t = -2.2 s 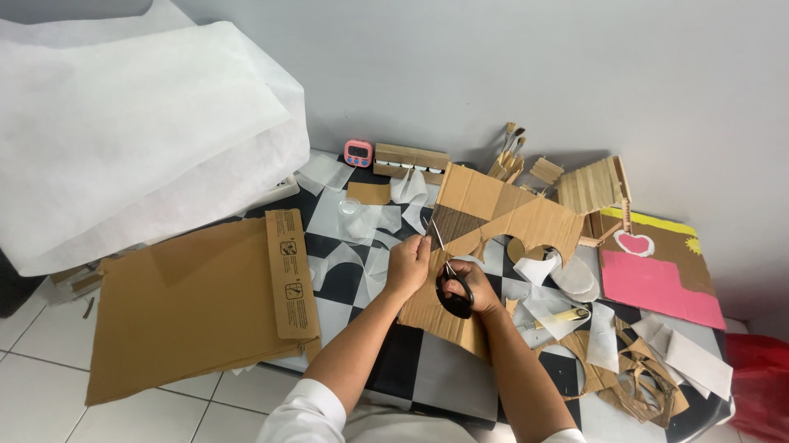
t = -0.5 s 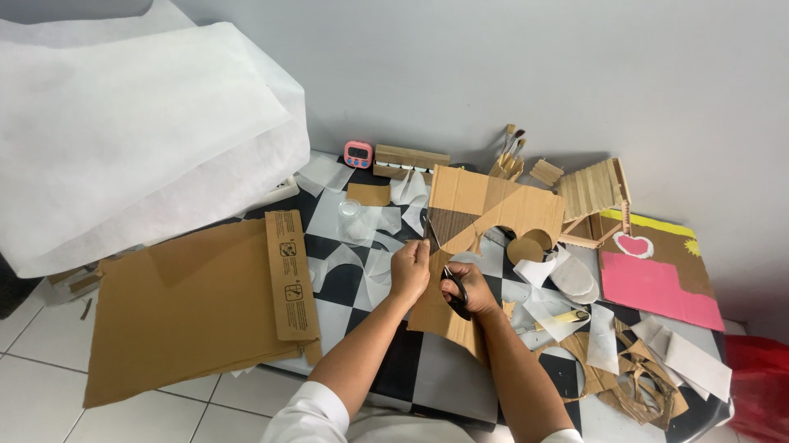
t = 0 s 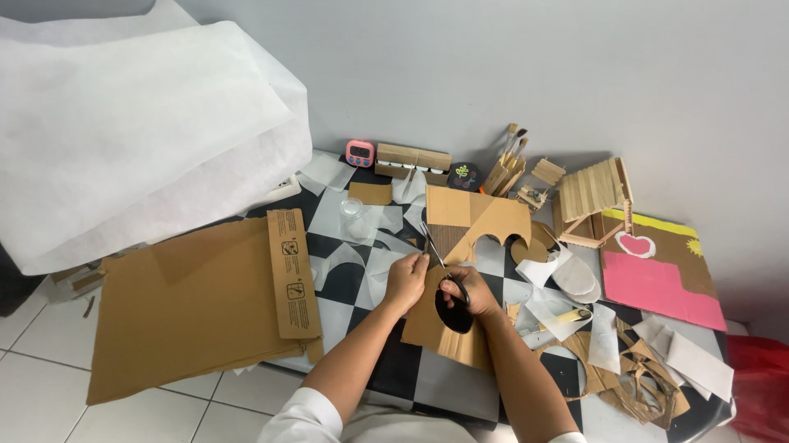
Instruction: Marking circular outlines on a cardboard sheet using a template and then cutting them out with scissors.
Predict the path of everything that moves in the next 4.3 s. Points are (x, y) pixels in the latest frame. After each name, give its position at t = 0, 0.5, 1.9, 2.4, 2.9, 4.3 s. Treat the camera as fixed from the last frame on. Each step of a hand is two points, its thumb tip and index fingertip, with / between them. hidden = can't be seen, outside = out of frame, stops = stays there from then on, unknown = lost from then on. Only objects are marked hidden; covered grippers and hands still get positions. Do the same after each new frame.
black-handled scissors: (446, 272) (450, 281) (502, 267) (502, 235) (474, 256) (461, 284)
cardboard sheet with round cutouts: (446, 332) (446, 343) (446, 355) stops
scalloped cardboard strip: (472, 213) (470, 226) (464, 180) (462, 172) (420, 167) (451, 189)
left hand: (424, 258)/(426, 274) (418, 264)/(418, 278) (412, 226)/(410, 222) (411, 232)/(404, 227) (410, 227)/(417, 230) (428, 249)/(427, 254)
right hand: (437, 283)/(440, 287) (440, 296)/(441, 293) (477, 267)/(497, 252) (471, 241)/(486, 232) (453, 265)/(458, 251) (457, 306)/(448, 293)

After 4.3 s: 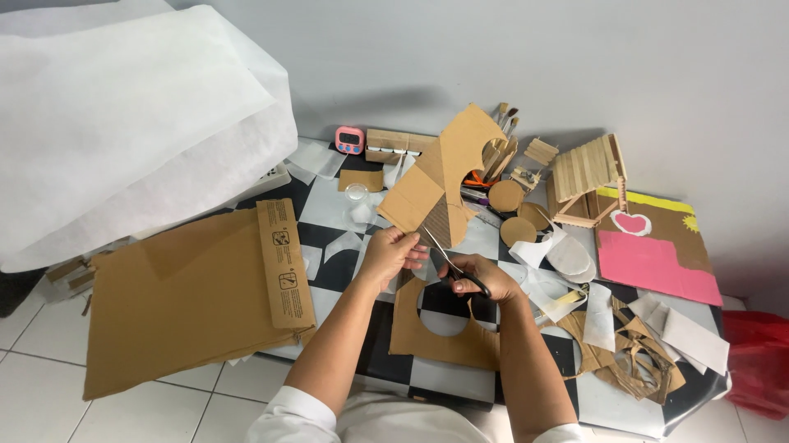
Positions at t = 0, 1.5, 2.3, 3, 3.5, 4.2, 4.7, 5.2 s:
scalloped cardboard strip: (440, 172) (459, 171) (466, 173) (459, 172) (460, 172) stops
left hand: (419, 234)/(419, 239) (426, 234)/(426, 246) (433, 236)/(432, 248) (419, 213)/(414, 218) (421, 217)/(419, 222) stops

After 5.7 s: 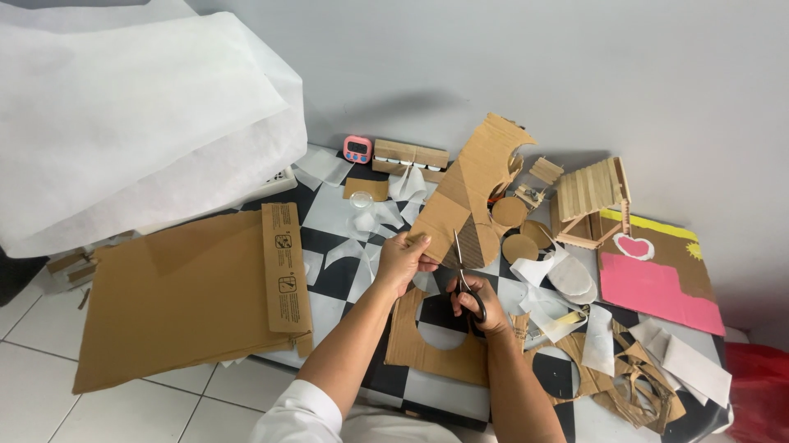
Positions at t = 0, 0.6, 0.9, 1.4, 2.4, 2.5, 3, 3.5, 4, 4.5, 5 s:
scalloped cardboard strip: (469, 188) (468, 190) (470, 189) (467, 190) (452, 196) (452, 195) (452, 195) (455, 193) (448, 196) (443, 201) (439, 201)

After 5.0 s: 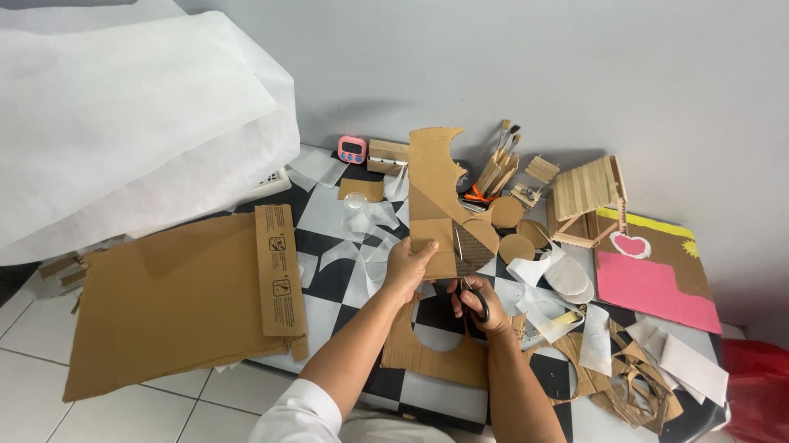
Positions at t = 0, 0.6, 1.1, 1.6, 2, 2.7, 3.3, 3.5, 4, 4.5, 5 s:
scalloped cardboard strip: (434, 202) (428, 207) (427, 206) (427, 209) (425, 210) (427, 214) (425, 214) (424, 215) stops
left hand: (440, 243)/(432, 244) (442, 239)/(427, 228) (441, 238)/(429, 227) (442, 242)/(428, 227) (441, 241)/(426, 226) (442, 248)/(427, 230) stops
right hand: (460, 292)/(448, 290) (457, 300)/(445, 296) (455, 299)/(448, 297) (455, 299)/(446, 296) (452, 296)/(446, 297) (452, 298)/(446, 298) (451, 296)/(449, 305) (454, 296)/(452, 303) (456, 298)/(448, 304) (454, 301)/(448, 305) (450, 297)/(450, 313)

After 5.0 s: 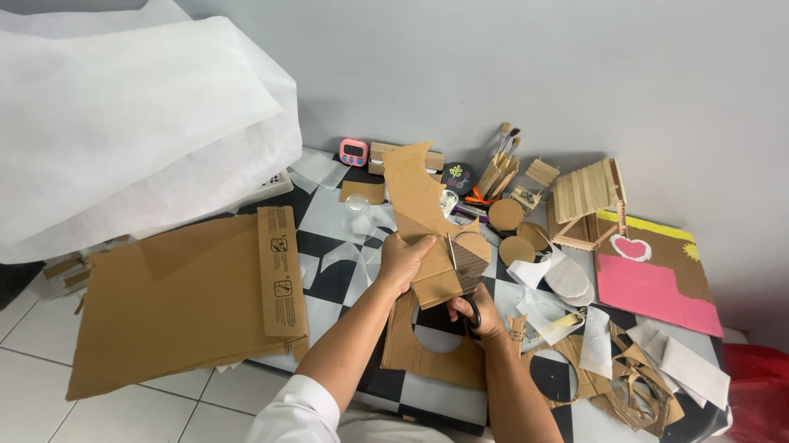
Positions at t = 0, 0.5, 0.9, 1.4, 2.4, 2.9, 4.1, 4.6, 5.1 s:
right hand: (450, 297)/(451, 314) (452, 299)/(446, 313) (446, 305)/(448, 301) (445, 303)/(451, 307) (444, 300)/(449, 307) (444, 297)/(447, 288) (445, 296)/(452, 271) (447, 296)/(454, 275) (451, 296)/(453, 277)

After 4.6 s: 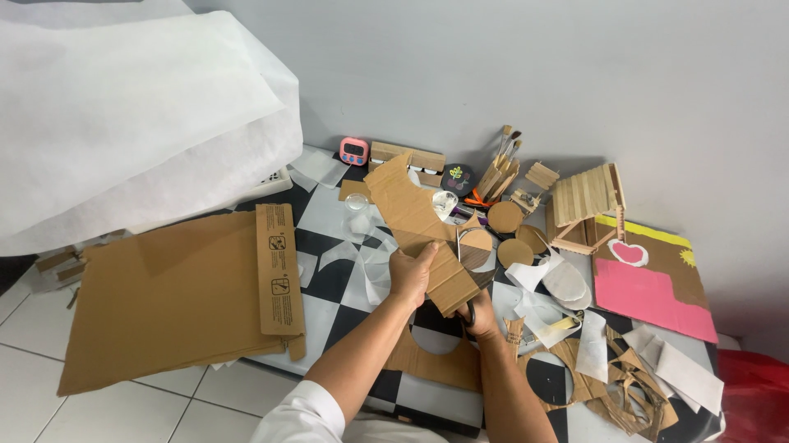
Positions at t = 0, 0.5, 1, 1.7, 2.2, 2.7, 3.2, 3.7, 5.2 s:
black-handled scissors: (466, 293) (468, 294) (470, 305) (470, 308) (470, 309) (468, 294) (505, 270) (515, 271) (463, 273)
scalloped cardboard strip: (418, 228) (417, 227) (423, 232) (424, 235) (421, 236) (401, 222) (406, 238) (408, 240) (403, 303)
two-tone cardboard circle: hidden hidden hidden (478, 243) (474, 243) (460, 234) (535, 229) (473, 252) (425, 259)
left hand: (440, 243)/(430, 240) (442, 243)/(429, 238) (449, 248)/(435, 240) (443, 243)/(431, 241) (440, 244)/(428, 242) (424, 232)/(410, 226) (423, 254)/(410, 241) (418, 260)/(411, 250) (420, 254)/(414, 251)
right hand: (446, 298)/(453, 277) (450, 298)/(452, 279) (449, 300)/(454, 279) (444, 302)/(447, 283) (444, 292)/(453, 270) (445, 294)/(444, 289) (490, 268)/(492, 257) (494, 267)/(505, 255) (445, 278)/(447, 265)

